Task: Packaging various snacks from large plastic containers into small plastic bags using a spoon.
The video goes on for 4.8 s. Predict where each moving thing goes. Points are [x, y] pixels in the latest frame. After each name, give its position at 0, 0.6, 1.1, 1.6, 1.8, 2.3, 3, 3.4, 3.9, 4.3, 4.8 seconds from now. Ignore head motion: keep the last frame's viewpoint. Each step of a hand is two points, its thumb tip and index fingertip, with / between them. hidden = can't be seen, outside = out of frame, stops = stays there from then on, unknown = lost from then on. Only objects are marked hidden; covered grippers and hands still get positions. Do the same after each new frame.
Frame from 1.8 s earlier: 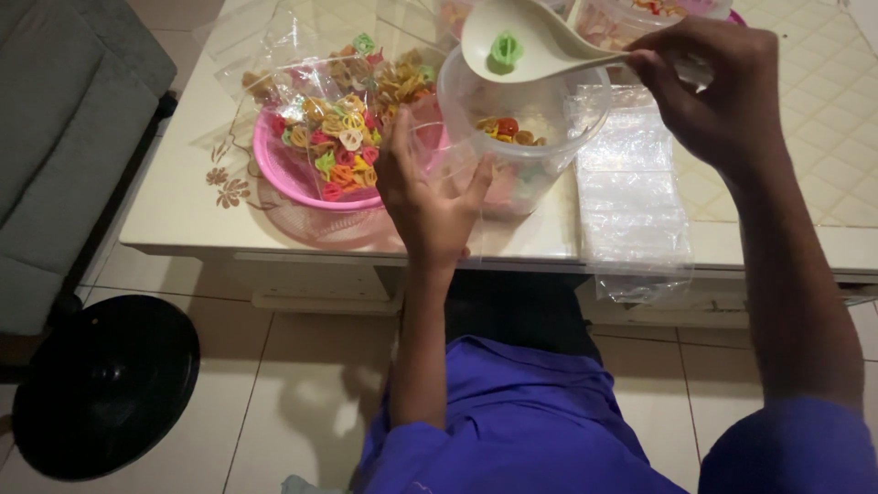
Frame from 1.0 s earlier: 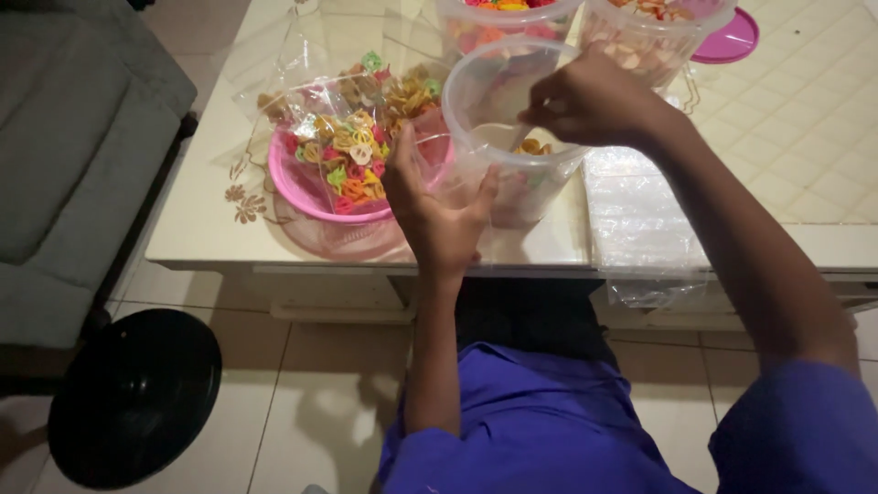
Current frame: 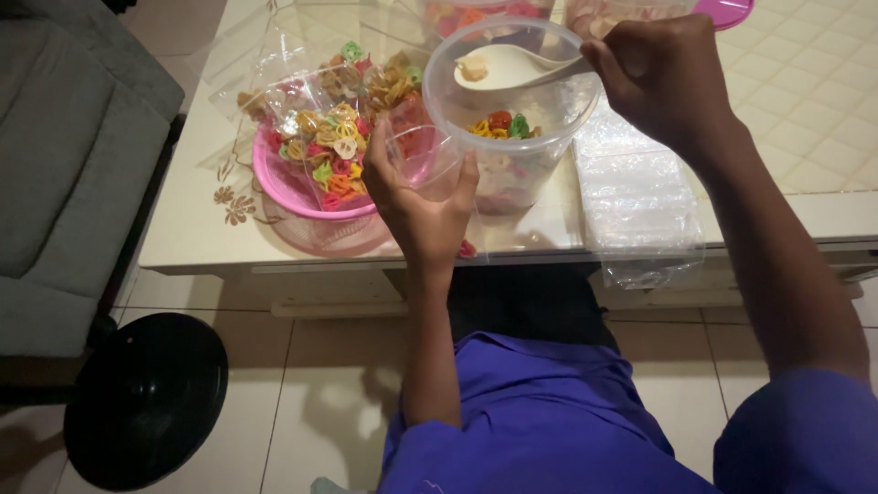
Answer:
white plastic spoon: [532, 70] [538, 18] [495, 124] [527, 83] [528, 85] [525, 73] [503, 81] [510, 53] [518, 61] [499, 108] [525, 78]
right hand: [587, 39]/[620, 77] [589, 15]/[615, 55] [503, 102]/[528, 108] [573, 47]/[589, 71] [574, 50]/[595, 72] [572, 59]/[594, 72] [545, 56]/[555, 68] [570, 46]/[570, 42] [562, 61]/[564, 58] [519, 75]/[549, 87] [564, 68]/[576, 80]

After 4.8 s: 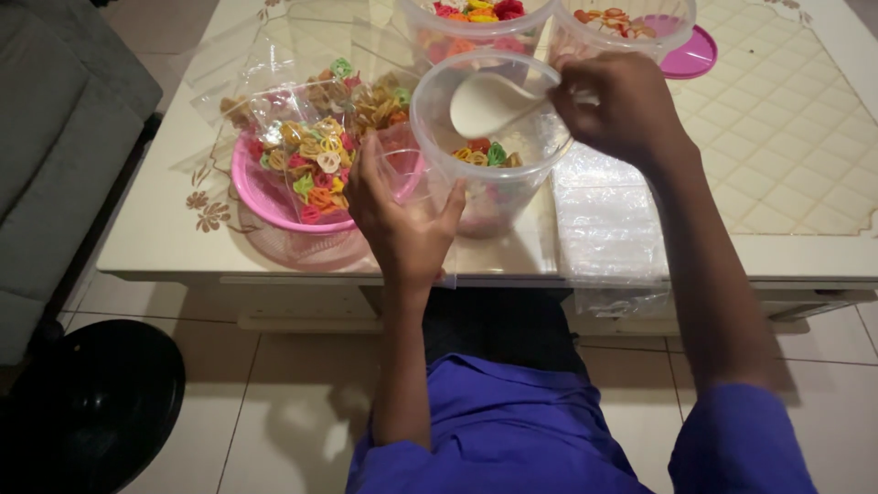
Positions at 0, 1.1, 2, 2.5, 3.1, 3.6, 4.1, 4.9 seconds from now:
white plastic spoon: [519, 103] [508, 103] [490, 146] [510, 111] [517, 76] [491, 139] [519, 79] [531, 97]
small clear plastic snack bag: [416, 195] [409, 200] [411, 201] [406, 200] [407, 198] [387, 191] stops
left hand: [461, 180]/[371, 140] [453, 179]/[358, 143] [460, 186]/[365, 142] [452, 182]/[359, 143] [454, 183]/[360, 143] [430, 183]/[337, 148] stops
right hand: [556, 97]/[567, 109] [561, 70]/[588, 103] [508, 119]/[532, 127] [569, 83]/[591, 106] [550, 94]/[558, 93] [514, 110]/[543, 120] [579, 69]/[591, 91] [574, 91]/[596, 113]

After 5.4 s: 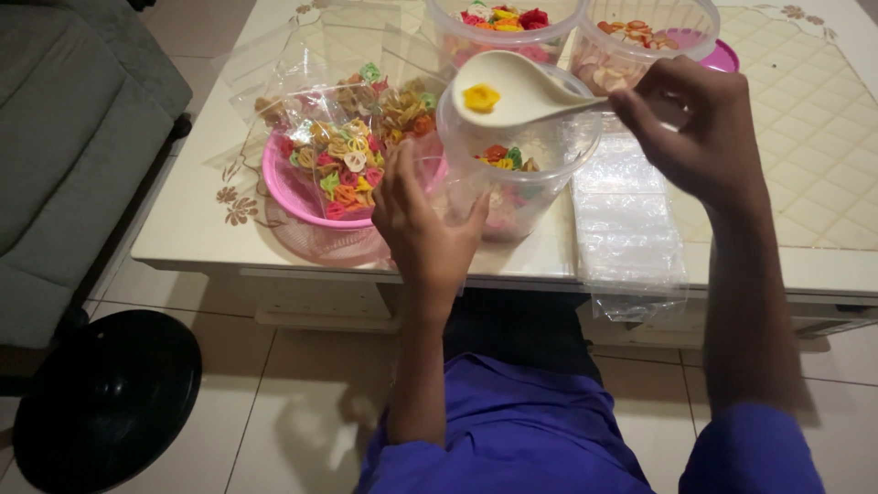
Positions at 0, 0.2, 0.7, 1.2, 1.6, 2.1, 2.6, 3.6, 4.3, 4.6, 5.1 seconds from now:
white plastic spoon: [549, 93] [546, 91] [556, 156] stops
small clear plastic snack bag: [444, 203] [452, 203] [478, 241] [528, 184] [533, 164] [549, 190] [554, 188] [618, 210] [600, 214] [604, 231] [583, 206]
left hand: [486, 195]/[406, 145] [495, 190]/[414, 142] [452, 213]/[388, 127] [464, 164]/[499, 58] [544, 226]/[541, 185] [560, 247]/[562, 196] [557, 247]/[558, 203] [577, 282]/[568, 260] [556, 290]/[556, 287] [537, 300]/[534, 311] [553, 271]/[530, 318]
right hand: [609, 99]/[631, 119] [594, 123]/[626, 133] [563, 170]/[559, 186] [534, 264]/[558, 257] [553, 247]/[556, 231] [558, 250]/[563, 244] [546, 258]/[556, 256] [604, 268]/[600, 281] [588, 280]/[601, 270] [572, 302]/[569, 270] [555, 280]/[560, 267]

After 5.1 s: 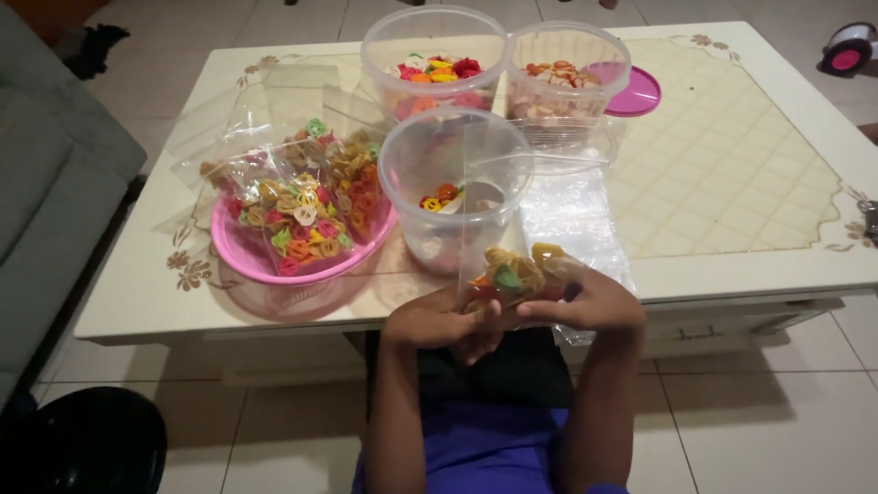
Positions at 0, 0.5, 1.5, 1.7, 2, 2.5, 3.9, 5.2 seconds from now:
small clear plastic snack bag: [528, 236] [515, 242] [471, 192] [461, 194] [457, 201] [469, 197] [464, 231] [449, 233]
left hand: [507, 302]/[492, 350] [513, 299]/[510, 286] [494, 250]/[482, 218] [485, 244]/[481, 221] [492, 250]/[479, 228] [489, 244]/[482, 228] [479, 258]/[480, 225] [434, 240]/[456, 217]
right hand: [511, 310]/[516, 296] [501, 306]/[502, 283] [529, 235]/[499, 206] [516, 244]/[494, 218] [495, 249]/[494, 221] [496, 226]/[508, 226] [499, 272]/[511, 274] [487, 260]/[504, 275]

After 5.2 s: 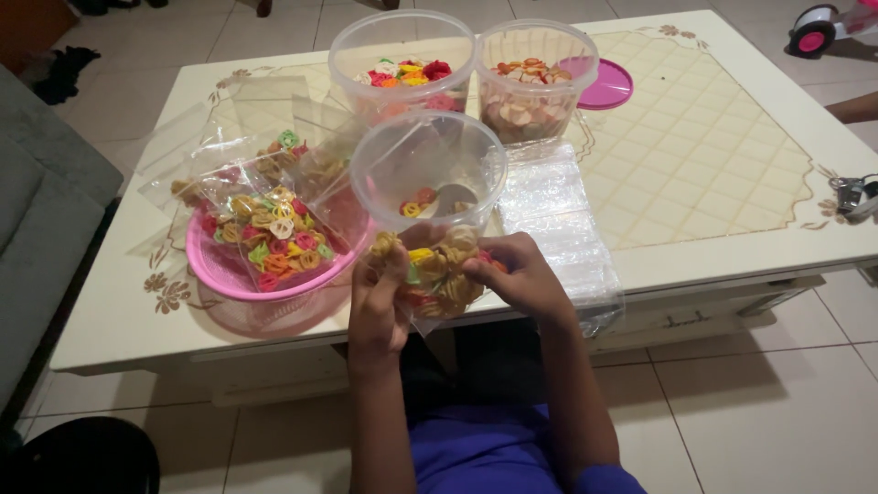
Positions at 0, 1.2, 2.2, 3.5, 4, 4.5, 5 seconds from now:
small clear plastic snack bag: [418, 240] [435, 222] [480, 186] [481, 190] [463, 195] [509, 227] [451, 219]
left hand: [402, 248]/[424, 224] [469, 292]/[456, 305] [458, 266]/[462, 279] [471, 271]/[464, 292] [447, 254]/[449, 256] [473, 285]/[467, 265] [456, 264]/[448, 251]
right hand: [459, 265]/[478, 278] [500, 279]/[489, 290] [477, 273]/[461, 270] [471, 262]/[483, 272] [466, 276]/[473, 279] [493, 271]/[500, 260] [464, 271]/[477, 277]

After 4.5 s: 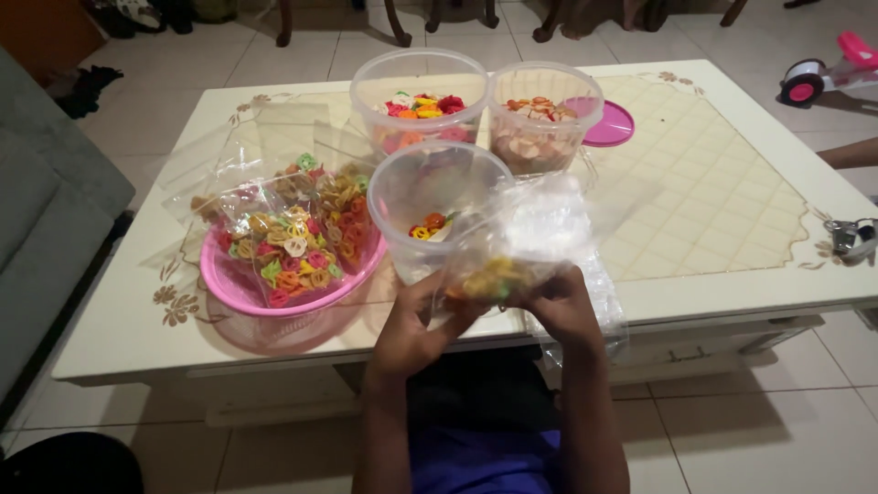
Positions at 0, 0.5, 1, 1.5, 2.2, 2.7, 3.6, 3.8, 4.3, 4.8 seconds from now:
small clear plastic snack bag: [519, 254] [464, 244] [446, 250] [447, 254] [443, 255] [502, 242] [462, 233] [458, 232] [449, 221] [484, 229]
left hand: [483, 308]/[478, 289] [468, 287]/[461, 274] [473, 284]/[461, 266] [468, 283]/[458, 272] [447, 293]/[453, 263] [500, 303]/[504, 278] [498, 292]/[488, 286] [496, 294]/[484, 277] [492, 270]/[480, 262] [486, 265]/[474, 291]
right hand: [501, 295]/[508, 285] [474, 294]/[487, 301] [474, 301]/[482, 302] [476, 300]/[498, 311] [466, 302]/[481, 312] [501, 292]/[506, 313] [508, 298]/[512, 326] [505, 297]/[508, 320] [514, 271]/[503, 260] [497, 268]/[508, 264]

